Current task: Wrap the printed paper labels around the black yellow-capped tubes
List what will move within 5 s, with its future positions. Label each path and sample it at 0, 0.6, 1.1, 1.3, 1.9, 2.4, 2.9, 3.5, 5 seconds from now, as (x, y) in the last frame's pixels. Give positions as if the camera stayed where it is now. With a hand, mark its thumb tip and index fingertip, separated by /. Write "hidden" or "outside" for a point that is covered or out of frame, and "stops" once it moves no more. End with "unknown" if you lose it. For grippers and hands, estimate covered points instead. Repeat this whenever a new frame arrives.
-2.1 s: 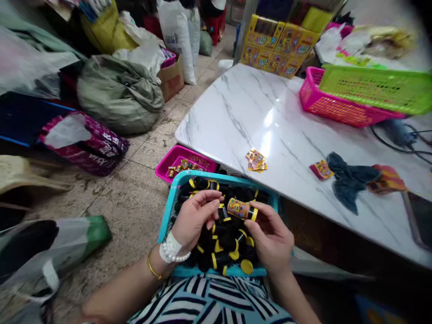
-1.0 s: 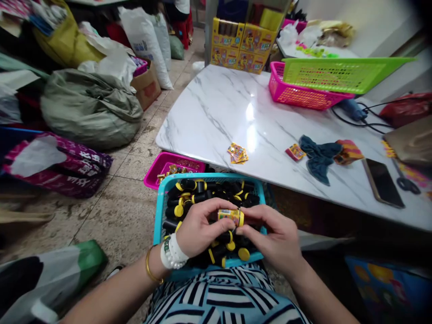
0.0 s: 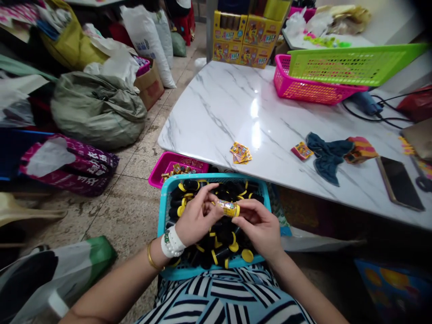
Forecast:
black yellow-capped tube with printed label: (228, 209) (228, 214) (231, 167) (233, 148) (238, 85) (231, 105) (230, 106) (232, 109) (232, 109)
left hand: (224, 209)/(223, 190) (229, 221)/(235, 211) unknown
right hand: (233, 220)/(236, 207) (229, 211)/(228, 213) (213, 155)/(212, 143) (206, 160)/(207, 144) (239, 96)/(244, 88) (232, 108)/(233, 106) (233, 110)/(235, 106) (235, 107)/(235, 110) (231, 112)/(235, 109)

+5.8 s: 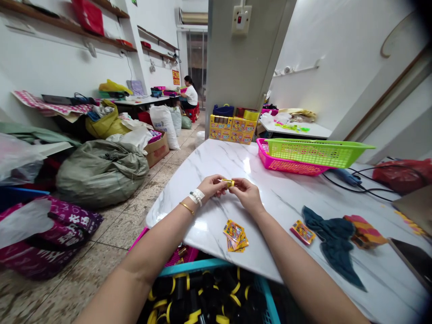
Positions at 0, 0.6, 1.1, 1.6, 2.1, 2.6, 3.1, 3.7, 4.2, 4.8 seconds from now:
black yellow-capped tube with printed label: (228, 183) (219, 186) (225, 188) (225, 187) (142, 237) hidden hidden hidden hidden hidden
black yellow-capped tube: hidden hidden hidden hidden hidden hidden hidden (195, 215) (209, 202) (211, 203)
yellow printed label sleeve: hidden hidden hidden hidden hidden hidden (230, 231) (225, 212) (229, 198) (220, 202)
left hand: (230, 183)/(228, 182) (233, 183)/(226, 187) (230, 179)/(225, 185) (232, 182)/(226, 186) (142, 227)/(144, 232) (138, 277)/(140, 264) (157, 301)/(171, 284) (196, 221)/(196, 211) (217, 200)/(214, 195) (218, 203)/(216, 205)
right hand: (230, 186)/(232, 181) (225, 190)/(225, 187) (228, 184)/(226, 186) (227, 188)/(226, 183) (226, 190)/(227, 188) (226, 194)/(226, 191) (232, 229)/(229, 226) (228, 208)/(225, 211) (228, 195)/(229, 201) (221, 197)/(227, 208)

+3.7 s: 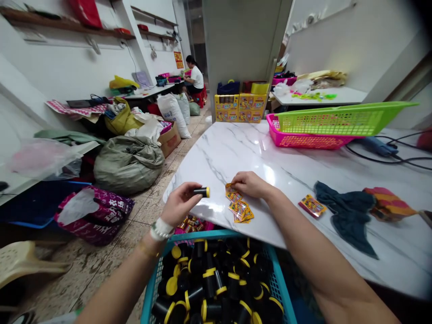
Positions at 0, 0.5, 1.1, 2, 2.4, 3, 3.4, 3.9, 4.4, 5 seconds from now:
black yellow-capped tube: (201, 192) (215, 180) (215, 180) (226, 169) (224, 168) (225, 168) (224, 170) (222, 174) stops
yellow printed label sleeve: (231, 189) (234, 176) (224, 179) (209, 173) (217, 175) (219, 176) (218, 179) (213, 178) (208, 178) (213, 176)
left hand: (202, 196)/(202, 188) (221, 178)/(219, 174) (221, 180)/(220, 182) (208, 177)/(201, 173) (216, 179)/(210, 177) (213, 177)/(212, 178) (214, 176)/(213, 178) (212, 175)/(209, 179) (208, 175)/(207, 176) (212, 175)/(213, 177)
right hand: (233, 185)/(231, 188) (233, 173)/(234, 179) (224, 174)/(231, 185) (228, 170)/(224, 164) (220, 175)/(220, 177) (221, 174)/(221, 176) (220, 176)/(219, 175) (217, 183)/(218, 184) (223, 177)/(218, 167) (221, 178)/(223, 174)

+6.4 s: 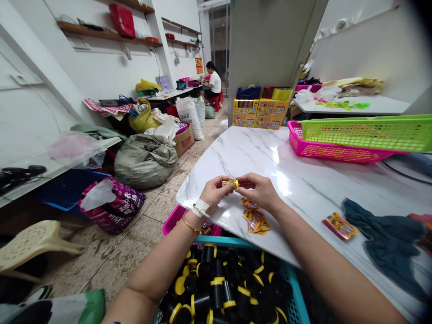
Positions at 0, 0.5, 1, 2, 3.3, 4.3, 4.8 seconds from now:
left hand: (236, 185)/(233, 183) (234, 182)/(233, 183) (234, 180)/(232, 184) (233, 179)/(236, 186) (232, 178)/(234, 189) (232, 177)/(232, 177) (237, 186)/(235, 179)

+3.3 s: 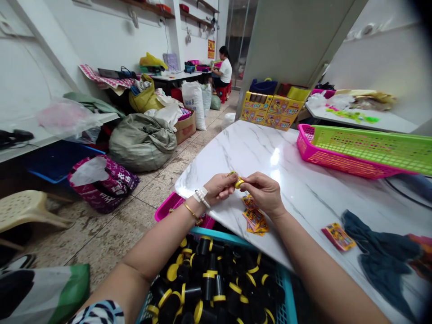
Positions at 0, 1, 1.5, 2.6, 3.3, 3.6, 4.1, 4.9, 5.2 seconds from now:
black yellow-capped tube: (237, 181) (238, 177) (237, 179) (239, 177) (246, 183) (242, 183) (245, 180) (242, 185) (241, 187)
yellow printed label sleeve: (235, 178) (237, 177) (236, 179) (238, 177) (244, 183) (240, 183) (243, 180) (240, 184) (239, 186)
left hand: (240, 174)/(239, 185) (239, 173)/(237, 173) (243, 182)/(241, 175) (241, 177)/(239, 176) (244, 178)/(242, 177) (242, 175)/(240, 179) (242, 174)/(241, 181) (243, 173)/(240, 186) (242, 173)/(239, 189)
right hand: (241, 185)/(242, 184) (239, 183)/(243, 176) (243, 179)/(242, 178) (244, 176)/(245, 178) (249, 173)/(245, 179) (244, 184)/(242, 177) (248, 175)/(251, 178) (248, 183)/(246, 180) (247, 188)/(246, 184)

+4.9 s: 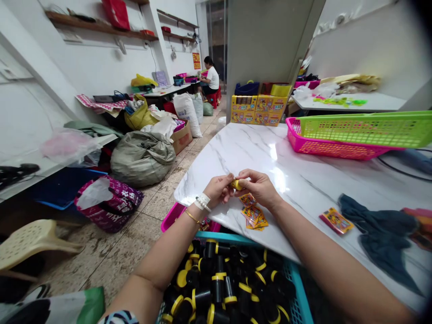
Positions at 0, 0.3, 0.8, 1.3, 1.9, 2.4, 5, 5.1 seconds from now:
left hand: (234, 173)/(235, 186) (233, 173)/(234, 189) (235, 175)/(235, 188) (231, 173)/(230, 181) (233, 174)/(232, 187) (231, 173)/(231, 182) (170, 243)/(176, 239) (185, 275)/(191, 269)
right hand: (240, 182)/(239, 179) (239, 187)/(238, 184) (237, 193)/(239, 190) (235, 181)/(239, 180) (235, 187)/(235, 182) (236, 188)/(234, 175) (241, 187)/(242, 189) (234, 193)/(233, 193)

